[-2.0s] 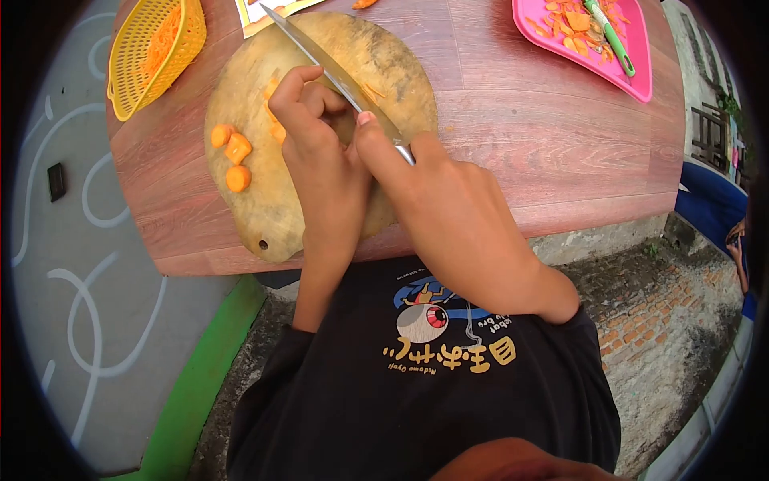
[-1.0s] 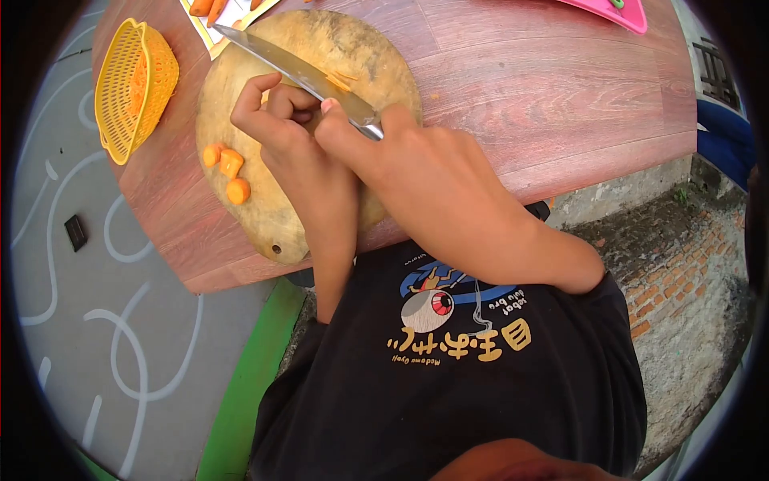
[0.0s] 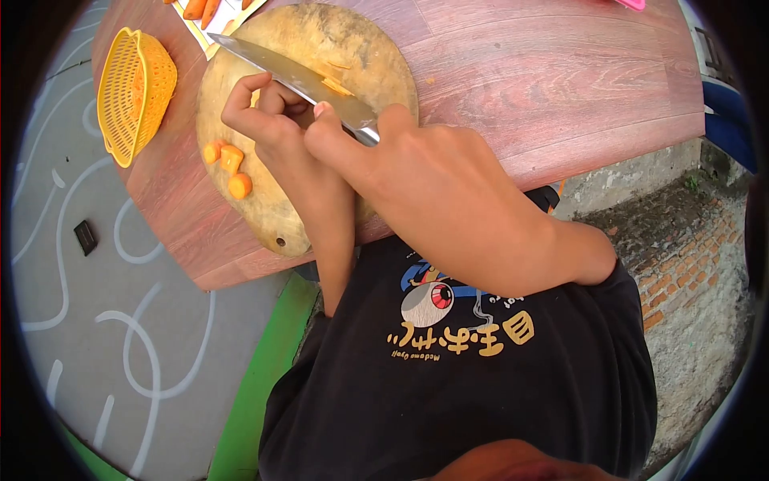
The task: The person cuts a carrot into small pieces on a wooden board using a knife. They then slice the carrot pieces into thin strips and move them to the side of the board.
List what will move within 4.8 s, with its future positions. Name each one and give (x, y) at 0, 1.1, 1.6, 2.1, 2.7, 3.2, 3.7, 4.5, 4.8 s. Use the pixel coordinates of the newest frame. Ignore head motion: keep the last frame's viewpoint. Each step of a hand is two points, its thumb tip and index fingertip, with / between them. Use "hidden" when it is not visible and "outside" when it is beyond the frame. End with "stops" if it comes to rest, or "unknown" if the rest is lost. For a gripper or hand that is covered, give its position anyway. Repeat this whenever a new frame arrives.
large kitchen knife: (324, 95) (323, 96) (308, 86) (314, 101) (312, 94) (317, 101) (317, 97) (319, 109) (294, 75)
bunch of thin carrot strips: (336, 87) (332, 89) (320, 80) (323, 89) (319, 84) (329, 94) (329, 85) (328, 94) (324, 95)
left hand: (316, 94)/(270, 78) (310, 92)/(267, 82) (309, 97)/(268, 91) (310, 100)/(267, 91) (305, 99)/(265, 90) (313, 98)/(264, 89) (312, 98)/(262, 94) stops
right hand: (368, 170)/(318, 111) (365, 169)/(327, 109) (362, 177)/(325, 122) (363, 181)/(317, 123) (364, 186)/(313, 125) (367, 200)/(322, 128) (346, 178)/(319, 125) (350, 190)/(323, 140) (346, 143)/(321, 93)

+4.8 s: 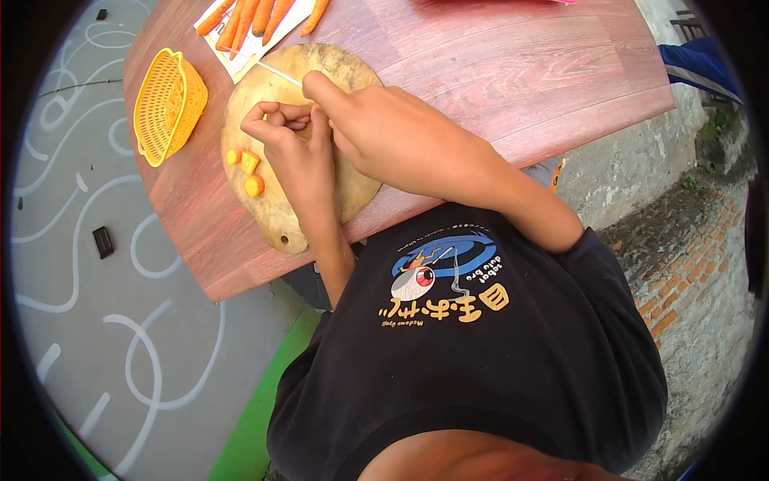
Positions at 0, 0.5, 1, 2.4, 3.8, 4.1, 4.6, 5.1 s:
large kitchen knife: (300, 85) (310, 110) (320, 99) (351, 137) (361, 111) (353, 122) (361, 97) (411, 94)
bunch of thin carrot strips: (322, 105) (317, 106) (312, 107) (319, 109) (324, 89) stops
left hand: (314, 108)/(275, 107) (310, 111)/(269, 108) (305, 117)/(268, 103) (312, 93)/(307, 87) (330, 101)/(331, 66) (294, 92)/(300, 51) (220, 133)/(214, 98) (225, 167)/(210, 142)
right hand: (336, 134)/(319, 98) (338, 138)/(317, 103) (341, 123)/(323, 88) (423, 133)/(378, 147) (423, 116)/(383, 122) (438, 126)/(389, 123) (434, 111)/(396, 86) (491, 106)/(453, 83)

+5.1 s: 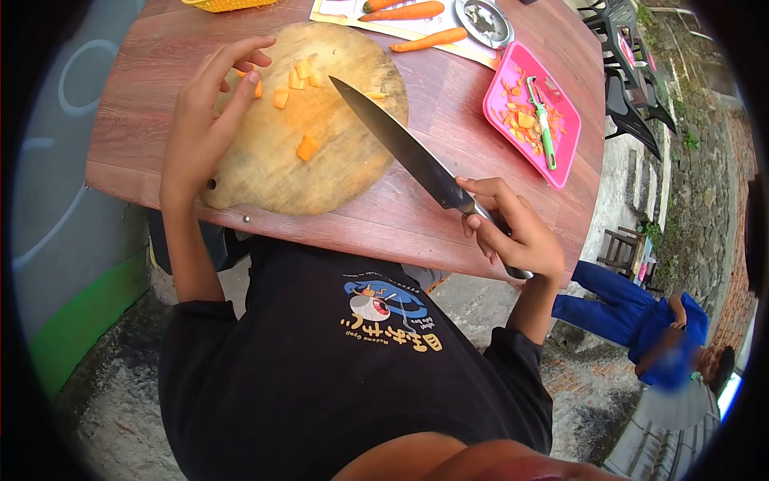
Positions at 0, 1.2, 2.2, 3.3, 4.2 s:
large kitchen knife: (427, 168) (403, 152) (439, 150) (461, 157) (450, 152)
thick carrot chunk: (308, 148) (330, 137) (306, 135) hidden hidden
left hand: (254, 75)/(269, 41) (318, 152)/(337, 115) (305, 148)/(318, 100) unknown
right hand: (472, 221)/(459, 187) (409, 217)/(412, 168) (432, 201)/(451, 161) (453, 203)/(469, 166) (443, 195)/(461, 160)

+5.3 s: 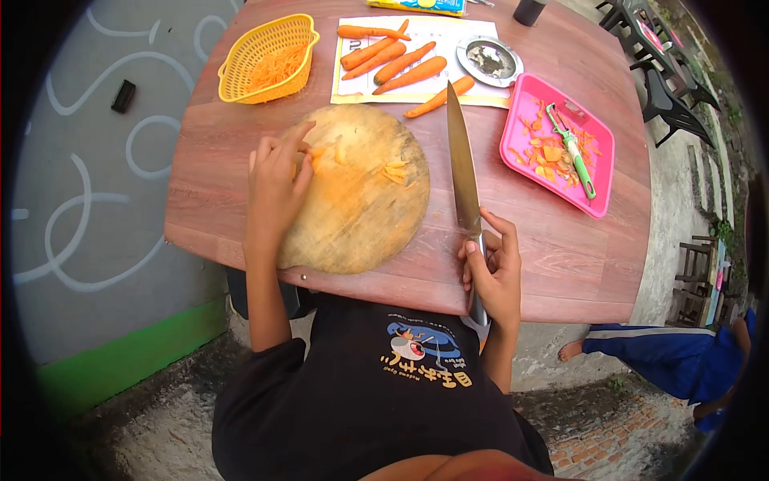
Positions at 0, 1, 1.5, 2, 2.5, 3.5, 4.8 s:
large kitchen knife: (466, 202) (468, 199) (469, 199) (457, 205) (404, 209) (362, 195) (353, 191)
flat carrot slice: (315, 154) (339, 196) (339, 196) (339, 192) (353, 190) hidden hidden
left hand: (310, 156)/(315, 118) (318, 172)/(320, 136) (315, 158)/(318, 120) (336, 200)/(340, 160) (345, 204)/(347, 158) (357, 191)/(350, 141) (354, 198)/(346, 138)
right hand: (467, 245)/(478, 209) (469, 237)/(483, 203) (470, 236)/(483, 204) (460, 243)/(473, 209) (411, 252)/(419, 211) (364, 267)/(366, 222) (352, 254)/(354, 208)

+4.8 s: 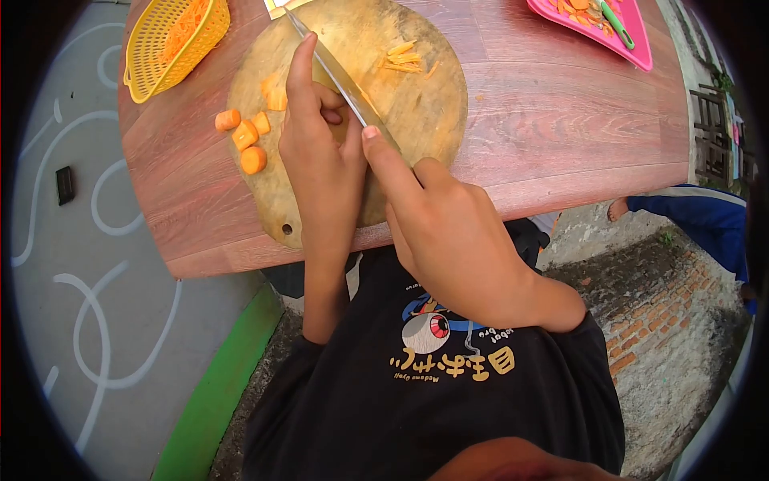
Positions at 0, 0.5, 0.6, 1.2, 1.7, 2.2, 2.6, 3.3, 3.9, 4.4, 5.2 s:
large kitchen knife: (357, 106) (347, 91) (347, 92) (339, 82) (346, 80) (337, 86) (338, 99) (341, 103) (334, 79) (442, 93) (412, 94)
flat carrot slice: hidden (355, 92) (358, 93) (352, 85) (352, 87) (352, 88) (356, 103) (355, 110) (350, 91) (364, 89) (379, 84)
left hand: (359, 116)/(312, 42) (360, 112)/(310, 42) (360, 114)/(311, 43) (358, 116)/(310, 42) (358, 112)/(309, 43) (350, 117)/(304, 45) (350, 115)/(302, 47) (351, 119)/(301, 49) (353, 111)/(292, 50) (360, 97)/(317, 37) (330, 117)/(291, 63)
right hand: (394, 194)/(369, 129) (390, 188)/(365, 127) (385, 183)/(360, 119) (381, 179)/(357, 120) (376, 167)/(358, 109) (375, 187)/(357, 120) (375, 200)/(359, 138) (364, 206)/(363, 140) (363, 168)/(355, 121) (456, 150)/(447, 93) (469, 166)/(444, 120)

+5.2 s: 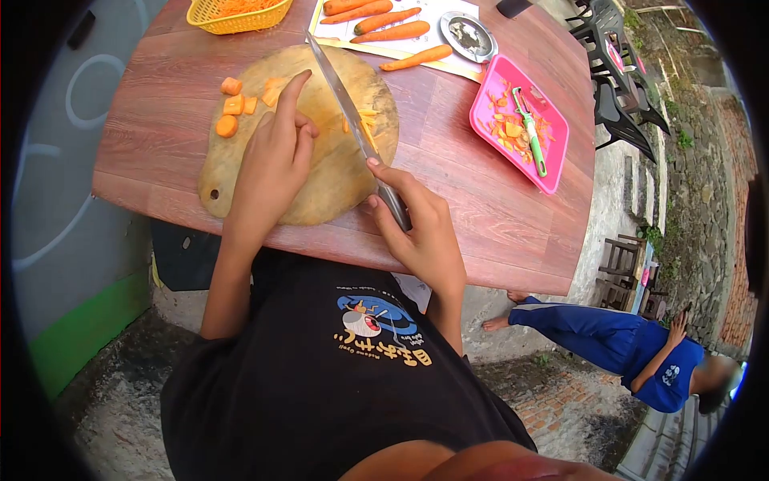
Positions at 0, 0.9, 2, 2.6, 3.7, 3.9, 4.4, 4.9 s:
large kitchen knife: (363, 138) (365, 156) (372, 151) (422, 137) (567, 410) outside hidden hidden
left hand: (303, 129)/(306, 79) (369, 145)/(413, 112) (301, 82)/(332, 37) (179, 107)/(179, 76) (280, 107)/(296, 76) (281, 105)/(297, 76) (247, 79)/(251, 52) (260, 97)/(282, 69)
right hand: (375, 201)/(373, 163) (394, 203)/(375, 176) (400, 201)/(392, 160) (413, 181)/(421, 148) (539, 416)/(541, 428) outside (574, 463)/(569, 469) (586, 402)/(587, 416)

